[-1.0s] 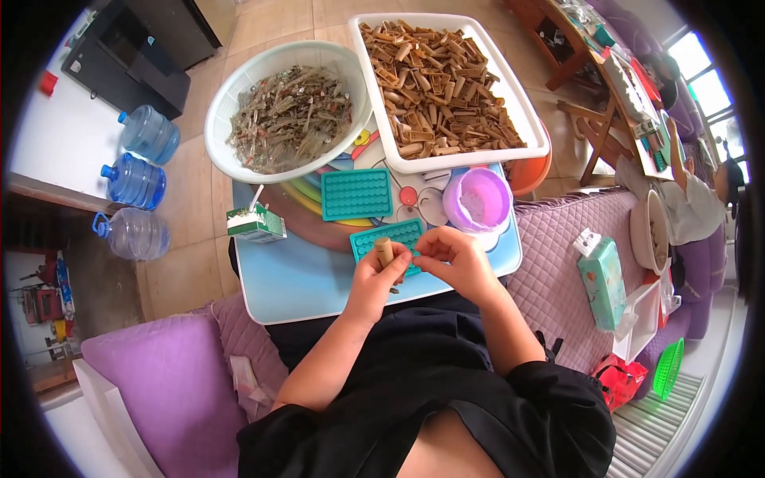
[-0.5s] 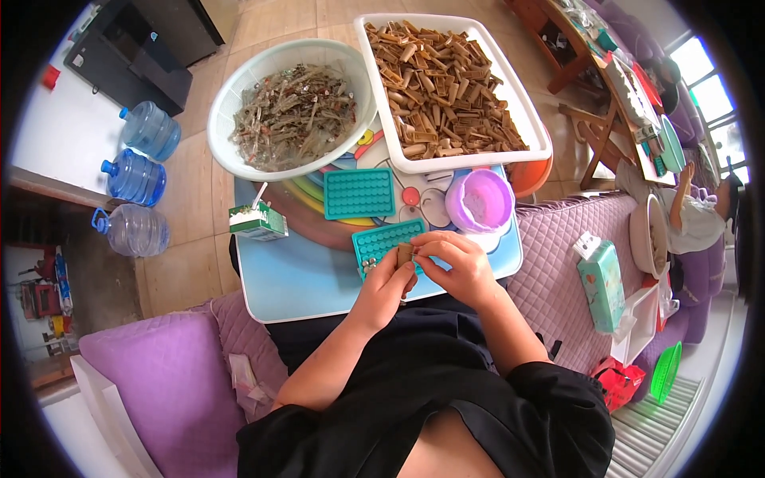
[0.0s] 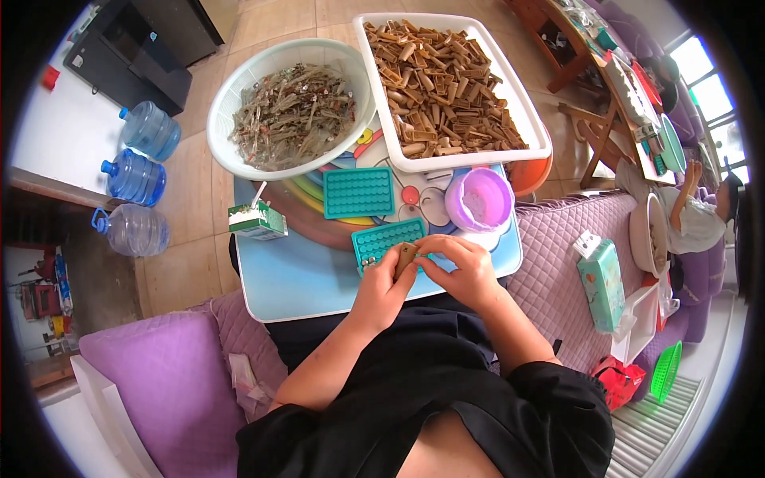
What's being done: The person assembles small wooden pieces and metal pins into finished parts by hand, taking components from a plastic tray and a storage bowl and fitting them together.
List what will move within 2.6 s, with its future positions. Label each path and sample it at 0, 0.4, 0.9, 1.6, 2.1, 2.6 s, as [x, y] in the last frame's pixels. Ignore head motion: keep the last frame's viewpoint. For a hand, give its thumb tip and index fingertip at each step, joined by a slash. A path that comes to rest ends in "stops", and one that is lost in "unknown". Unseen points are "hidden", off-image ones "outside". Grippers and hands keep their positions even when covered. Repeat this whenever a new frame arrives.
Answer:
small brown wooden piece: [404, 258] [409, 260] [559, 208] hidden hidden hidden
left hand: [415, 264]/[413, 252] [415, 271]/[424, 262] [427, 283]/[445, 280] [414, 288]/[426, 281] [404, 281]/[416, 278] [388, 279]/[401, 276]
right hand: [423, 261]/[425, 251] [424, 264]/[426, 254] [564, 212]/[559, 207] [501, 248]/[506, 241] [481, 285]/[485, 275] [505, 196]/[502, 187]

